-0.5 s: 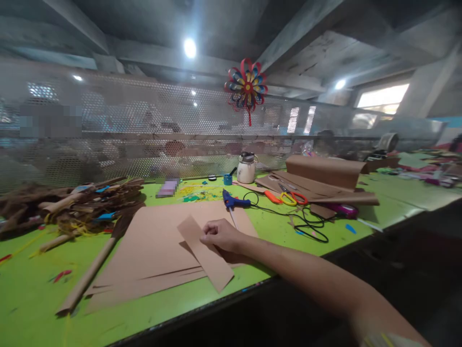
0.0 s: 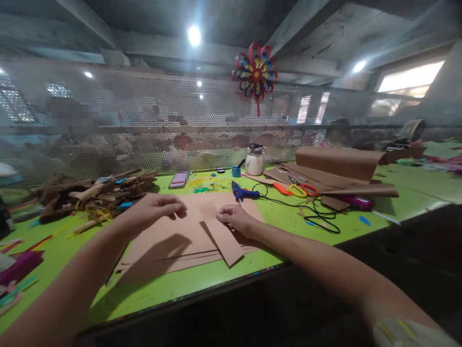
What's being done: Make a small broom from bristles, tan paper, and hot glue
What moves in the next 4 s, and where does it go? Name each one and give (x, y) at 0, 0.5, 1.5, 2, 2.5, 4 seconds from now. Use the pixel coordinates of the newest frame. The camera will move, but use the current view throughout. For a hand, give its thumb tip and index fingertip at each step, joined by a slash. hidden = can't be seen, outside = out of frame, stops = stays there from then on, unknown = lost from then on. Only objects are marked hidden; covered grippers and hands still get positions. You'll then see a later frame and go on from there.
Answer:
tan paper strip: (222, 237) (218, 232) (212, 233) (214, 238) (214, 239) (222, 243)
small broom with tan paper handle: (124, 239) (124, 239) (124, 239) (127, 241) (114, 222) (210, 204)
left hand: (187, 211)/(186, 214) (214, 216)/(213, 222) (211, 220)/(208, 228) (133, 242)/(118, 252) (110, 244)/(102, 251) (216, 215)/(216, 220)
right hand: (216, 219)/(221, 220) (214, 218)/(220, 220) (212, 224)/(217, 224) (212, 226)/(217, 225) (212, 226)/(217, 226) (232, 179)/(237, 162)

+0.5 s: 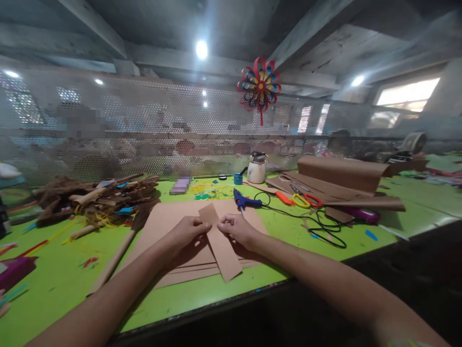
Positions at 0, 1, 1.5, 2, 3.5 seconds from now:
tan paper strip: (220, 243) (214, 244) (215, 250) (216, 250) (224, 255)
small broom with tan paper handle: (123, 247) (123, 247) (125, 250) (114, 229) (212, 213)
left hand: (216, 225)/(215, 232) (212, 229)/(210, 238) (132, 251)/(115, 261) (108, 253)/(99, 260) (218, 224)/(218, 230)
right hand: (215, 227)/(222, 229) (213, 233)/(219, 234) (214, 236)/(219, 235) (213, 236)/(219, 236) (236, 187)/(241, 171)

